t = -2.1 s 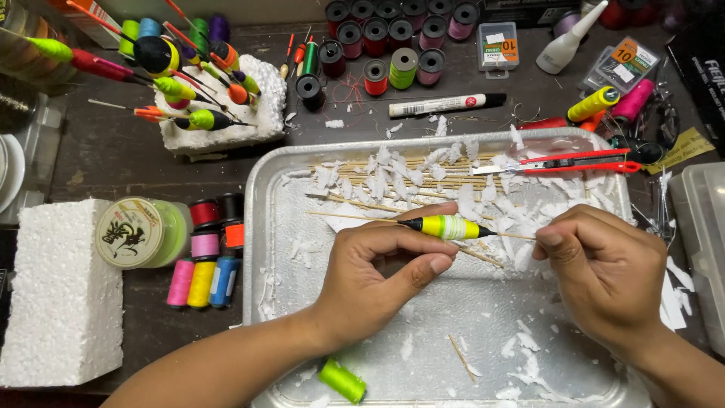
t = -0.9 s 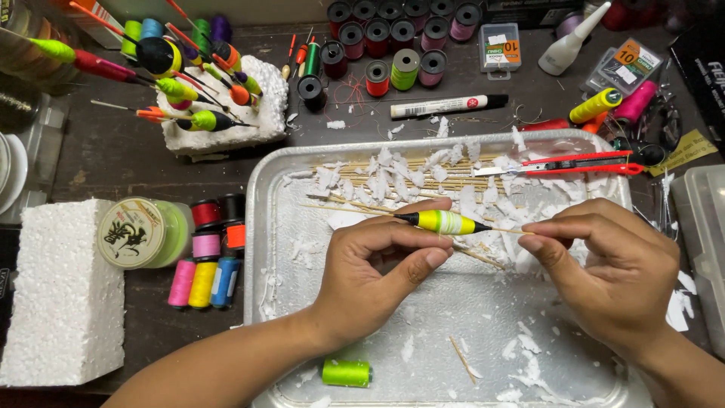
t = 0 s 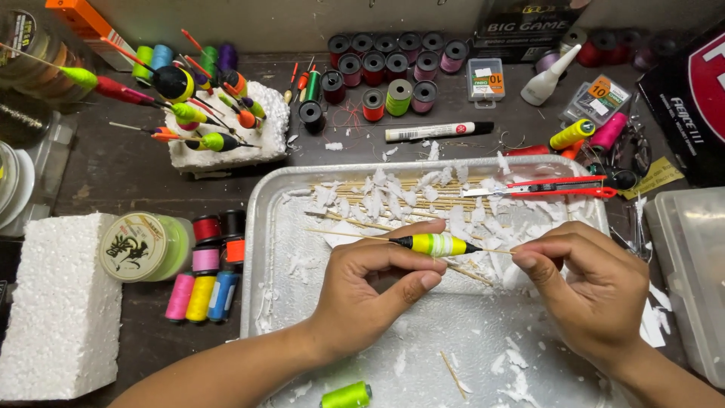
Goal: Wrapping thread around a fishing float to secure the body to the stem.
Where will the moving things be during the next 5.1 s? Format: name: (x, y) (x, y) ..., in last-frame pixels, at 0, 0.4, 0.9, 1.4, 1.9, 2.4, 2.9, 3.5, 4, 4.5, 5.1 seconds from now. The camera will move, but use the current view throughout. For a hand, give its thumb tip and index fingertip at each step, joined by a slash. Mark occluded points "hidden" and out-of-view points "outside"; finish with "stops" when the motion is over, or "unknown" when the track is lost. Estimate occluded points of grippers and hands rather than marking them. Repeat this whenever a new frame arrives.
right hand: (520, 249)/(523, 255) (522, 249)/(523, 257) (526, 249)/(524, 260) (529, 250)/(526, 265) (531, 251)/(525, 273) (529, 250)/(528, 280) (533, 249)/(530, 289) (530, 249)/(530, 300) (503, 257)/(510, 249) (513, 251)/(521, 250) (519, 249)/(522, 253)

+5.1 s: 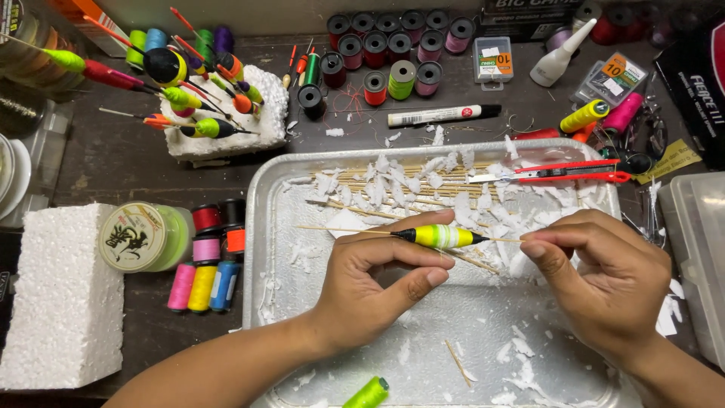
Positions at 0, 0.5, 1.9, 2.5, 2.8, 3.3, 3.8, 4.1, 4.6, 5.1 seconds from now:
yellow and black fishing float on a wooden stem: (441, 236) (441, 238) (442, 239) (444, 240) (444, 239) (446, 240) (443, 248) (435, 236) (430, 227) (427, 214)
left hand: (443, 272)/(450, 263) (442, 274)/(449, 265) (443, 275)/(450, 266) (446, 276)/(450, 267) (446, 275)/(450, 269) (443, 273)/(449, 267) (445, 282)/(451, 273) (439, 268)/(446, 256) (434, 258)/(439, 247) (433, 245)/(440, 234)
right hand: (528, 239)/(531, 243) (527, 240)/(531, 246) (537, 241)/(531, 259) (538, 238)/(535, 271) (543, 239)/(541, 280) (544, 238)/(547, 290) (540, 239)/(547, 294) (541, 232)/(510, 254) (512, 249)/(504, 242) (511, 241)/(516, 227)

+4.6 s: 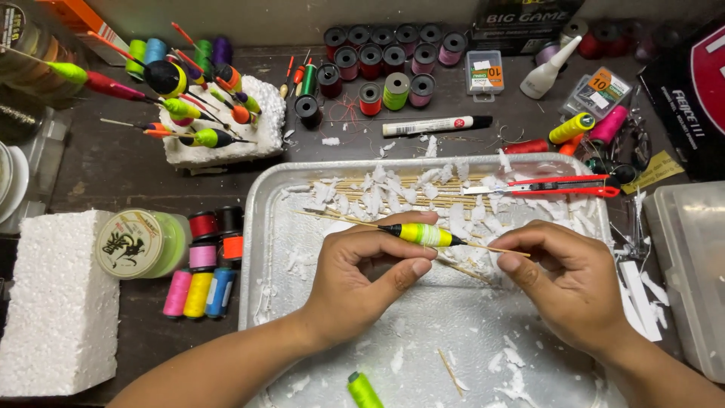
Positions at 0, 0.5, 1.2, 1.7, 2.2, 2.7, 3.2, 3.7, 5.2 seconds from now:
yellow and black fishing float on a wooden stem: (424, 235) (420, 223) (432, 226) (433, 235) (436, 235) (437, 239) (439, 240) stops
left hand: (427, 265)/(432, 255) (426, 253)/(433, 242) (436, 261)/(442, 247) (437, 270)/(444, 258) (439, 273)/(444, 265) (439, 279)/(444, 270) stops
right hand: (503, 257)/(496, 250) (502, 249)/(506, 235) (518, 230)/(524, 225) (522, 238)/(528, 233) (526, 238)/(530, 238) (528, 242)/(528, 247) (528, 240)/(528, 245) (533, 242)/(525, 251) (542, 240)/(539, 284)

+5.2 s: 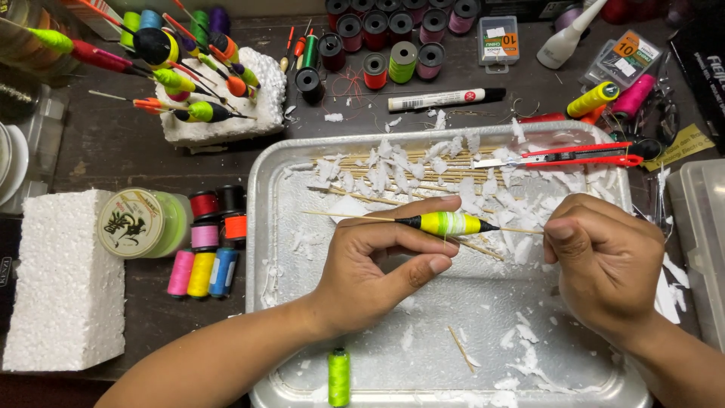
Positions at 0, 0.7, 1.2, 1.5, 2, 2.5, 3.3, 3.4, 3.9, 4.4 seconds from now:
left hand: (445, 260)/(452, 251) (439, 247)/(445, 236) (447, 259)/(451, 253) (447, 261)/(453, 251) (451, 264)/(454, 255) stops
right hand: (558, 218)/(553, 264) (516, 230)/(525, 224) (534, 218)/(541, 225) (538, 218)/(542, 227) (542, 218)/(542, 227) (546, 218)/(539, 233) (548, 220)/(539, 245) (549, 221)/(541, 246) (551, 222)/(540, 254) (548, 213)/(541, 263)

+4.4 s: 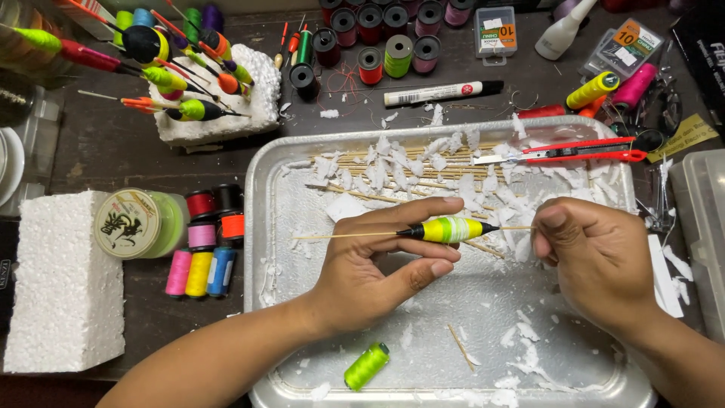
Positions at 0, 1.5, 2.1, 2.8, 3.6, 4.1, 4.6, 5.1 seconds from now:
yellow and black fishing float on a wooden stem: (449, 230) (440, 217) (444, 214) (443, 222) (442, 212) (442, 215) (442, 220) (442, 221)
left hand: (447, 263)/(452, 256) (442, 256)/(448, 246) (444, 258)/(450, 248) (443, 257)/(449, 247) (443, 254)/(449, 242) (443, 255)/(449, 246) stops
right hand: (547, 207)/(540, 258) (530, 216)/(531, 221) (536, 217)/(529, 227) (544, 215)/(537, 253) (529, 215)/(533, 219) (536, 216)/(533, 221) (541, 217)/(532, 229) (544, 216)/(535, 244)

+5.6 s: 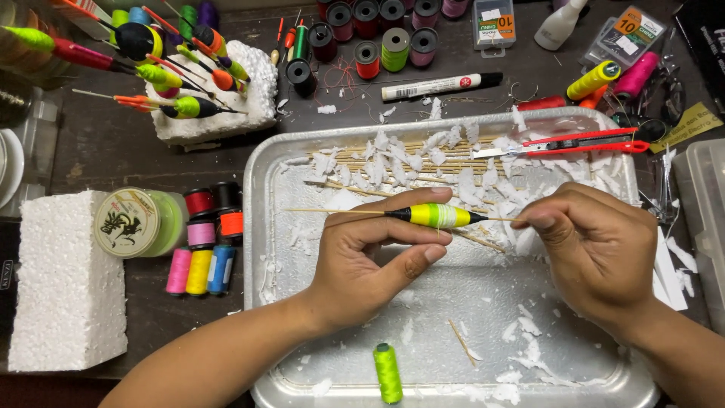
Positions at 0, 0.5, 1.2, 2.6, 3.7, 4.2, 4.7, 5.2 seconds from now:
right hand: (537, 209)/(515, 223) (525, 212)/(532, 216) (536, 211)/(537, 218) (542, 209)/(539, 223) (537, 195)/(548, 186) (533, 199)/(546, 192) (538, 201)/(542, 199) (543, 203)/(545, 205)

